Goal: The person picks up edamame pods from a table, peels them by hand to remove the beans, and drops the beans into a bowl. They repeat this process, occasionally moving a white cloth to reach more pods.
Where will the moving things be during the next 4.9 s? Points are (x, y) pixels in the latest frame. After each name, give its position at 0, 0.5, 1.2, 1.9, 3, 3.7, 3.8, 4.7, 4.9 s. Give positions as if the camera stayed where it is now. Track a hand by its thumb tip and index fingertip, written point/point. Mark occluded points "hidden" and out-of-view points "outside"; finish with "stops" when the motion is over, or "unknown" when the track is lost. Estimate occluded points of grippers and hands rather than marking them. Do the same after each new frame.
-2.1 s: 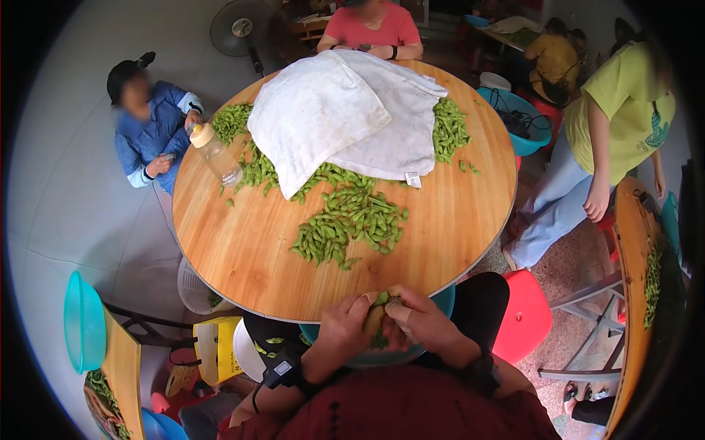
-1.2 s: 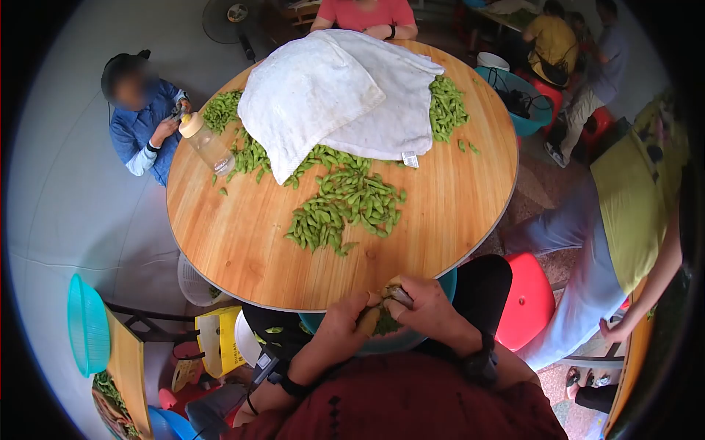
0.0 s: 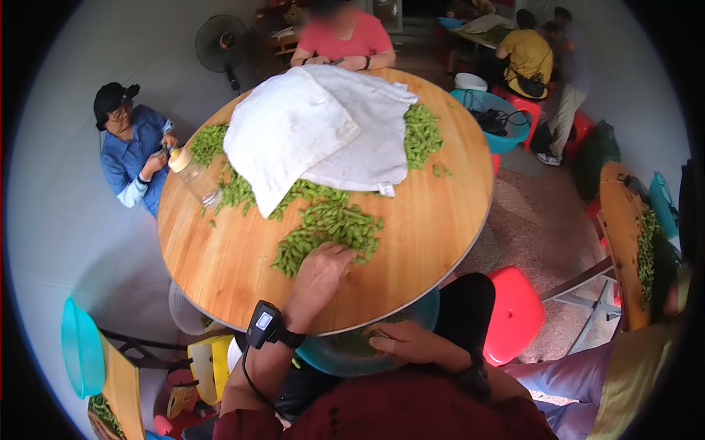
green edamame pod: hidden hidden hidden (362, 266) (368, 307) (361, 302) (361, 301) (367, 330) (371, 327)
left hand: (346, 270)/(352, 257) (198, 302)/(210, 298) (319, 207)/(322, 198) (353, 278)/(362, 252) (363, 314)/(366, 295) (349, 302)/(355, 298) (347, 302)/(352, 297) (371, 344)/(373, 334) (370, 338)/(375, 327)
right hand: (373, 342)/(368, 338) (376, 320)/(385, 334) (348, 271)/(351, 279) (370, 281)/(360, 280) (371, 311)/(357, 310) (368, 312)/(363, 312) (366, 317)/(366, 314) (374, 329)/(368, 311) (373, 330)/(369, 312)

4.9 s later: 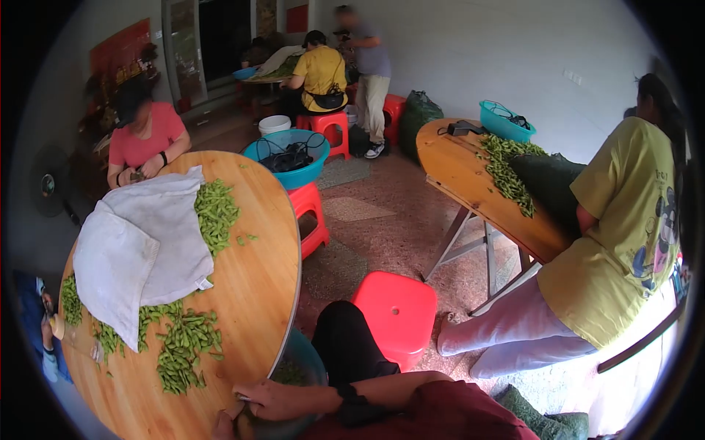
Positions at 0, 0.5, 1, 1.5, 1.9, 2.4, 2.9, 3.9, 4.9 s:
green edamame pod: hidden hidden hidden hidden hidden hidden (166, 372) (230, 398) (238, 399)
left hand: (246, 417)/(244, 407) (241, 415)/(238, 406) (254, 420)/(239, 417) (248, 428)/(248, 424) (252, 428)/(249, 420) (170, 397)/(162, 383) (165, 377)/(162, 364) (226, 408)/(227, 392) (237, 407)/(233, 400)
right hand: (253, 407)/(238, 396) (246, 400)/(240, 390) (251, 419)/(251, 413) (251, 427)/(248, 417) (261, 420)/(249, 413) (265, 422)/(266, 416) (240, 410)/(236, 407) (238, 398)/(230, 400) (242, 406)/(241, 394)

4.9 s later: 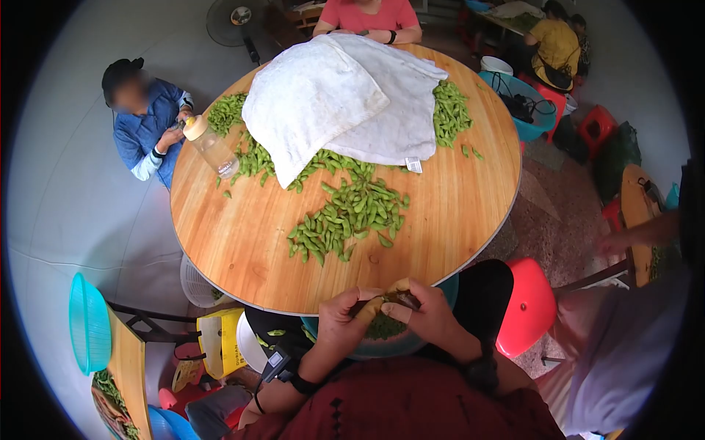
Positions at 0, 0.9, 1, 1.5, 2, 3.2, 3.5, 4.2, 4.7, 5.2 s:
green edamame pod: hidden hidden hidden hidden hidden (383, 291) (382, 299) (382, 308) hidden hidden
left hand: (378, 304)/(382, 295) (372, 301)/(376, 297) (370, 301)/(374, 298) (382, 316)/(385, 303) (304, 302)/(301, 290) (377, 289)/(381, 281) (371, 300)/(375, 294) (374, 317)/(375, 308) (278, 287)/(269, 258) (331, 178)/(321, 170)
right hand: (387, 307)/(392, 294) (390, 303)/(382, 299) (390, 303)/(384, 299) (389, 307)/(390, 297) (392, 332)/(390, 324) (389, 302)/(390, 300) (393, 303)/(398, 299) (382, 311)/(378, 313) (384, 335)/(382, 322) (378, 268)/(373, 263)

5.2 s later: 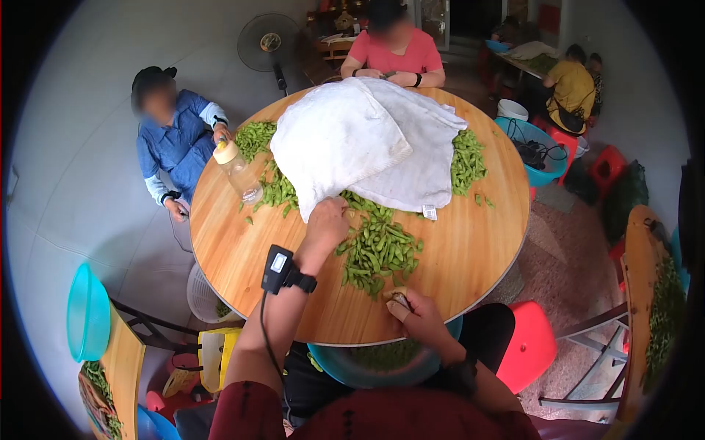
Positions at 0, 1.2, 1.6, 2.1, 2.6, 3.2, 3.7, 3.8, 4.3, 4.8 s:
green edamame pod: hidden (381, 308) (393, 338) (394, 329) (389, 337) (373, 351) (360, 363) (366, 364) hidden hidden
left hand: (352, 218)/(344, 209) (370, 322)/(384, 292) (386, 345)/(400, 319) (383, 342)/(388, 329) (375, 344)/(383, 337) (383, 357)/(387, 347) (357, 375)/(360, 363) (360, 378)/(363, 365) (323, 258)/(327, 248) (355, 318)/(372, 298)
right hand: (390, 306)/(386, 301) (392, 321)/(387, 329) (398, 338)/(391, 339) (400, 336)/(391, 336) (386, 347)/(396, 331) (373, 355)/(378, 334) (370, 366)/(365, 356) (373, 362)/(368, 354) (390, 363)/(388, 355) (383, 321)/(376, 315)

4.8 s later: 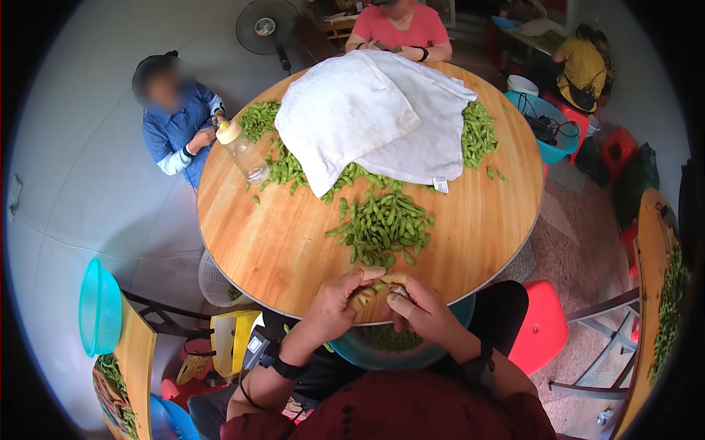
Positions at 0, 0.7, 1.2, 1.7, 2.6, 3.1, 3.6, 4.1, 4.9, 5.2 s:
green edamame pod: (378, 287) (389, 300) (395, 328) (395, 317) hidden hidden hidden hidden hidden hidden
green edamame pod: hidden hidden hidden hidden (336, 233) (389, 289) (398, 318) (400, 306) (402, 323) (401, 320)
left hand: (364, 295)/(381, 274) (374, 307)/(378, 300) (375, 330)/(384, 319) (380, 327)/(384, 320) (335, 237)/(332, 229) (380, 300)/(391, 277) (387, 322)/(403, 307) (391, 315)/(393, 310) (388, 329)/(393, 331) (392, 327)/(388, 309)
right hand: (393, 297)/(386, 292) (400, 313)/(400, 303) (405, 324)/(402, 325) (395, 324)/(402, 310) (411, 285)/(405, 288) (398, 300)/(391, 300) (408, 320)/(396, 316) (408, 313)/(402, 312) (405, 323)/(409, 313) (405, 321)/(409, 314)

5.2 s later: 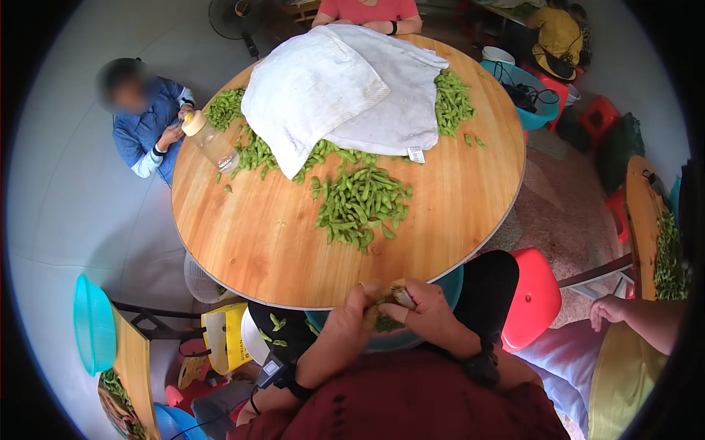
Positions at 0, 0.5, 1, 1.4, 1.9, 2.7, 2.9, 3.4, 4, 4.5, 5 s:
green edamame pod: (384, 300) (275, 322) hidden hidden hidden hidden hidden hidden hidden hidden hidden
green edamame pod: hidden hidden hidden (347, 239) (374, 270) (390, 297) (378, 293) (370, 290) (377, 309) hidden hidden
left hand: (376, 309)/(370, 290) (282, 327)/(282, 314) (347, 190)/(344, 180) (352, 250)/(350, 228) (362, 285)/(365, 262) (374, 304)/(387, 278) (368, 298)/(384, 280) (364, 294)/(369, 280) (375, 327)/(376, 303) (296, 341)/(285, 321) (281, 329)/(276, 323)
right hand: (389, 301)/(392, 293) (387, 329)/(382, 320) (390, 315)/(388, 307) (379, 281)/(370, 283) (383, 283)/(373, 280) (390, 300)/(378, 292) (388, 296)/(375, 294) (379, 297)/(373, 295) (382, 313)/(383, 301) (412, 322)/(406, 313) (426, 317)/(428, 315)

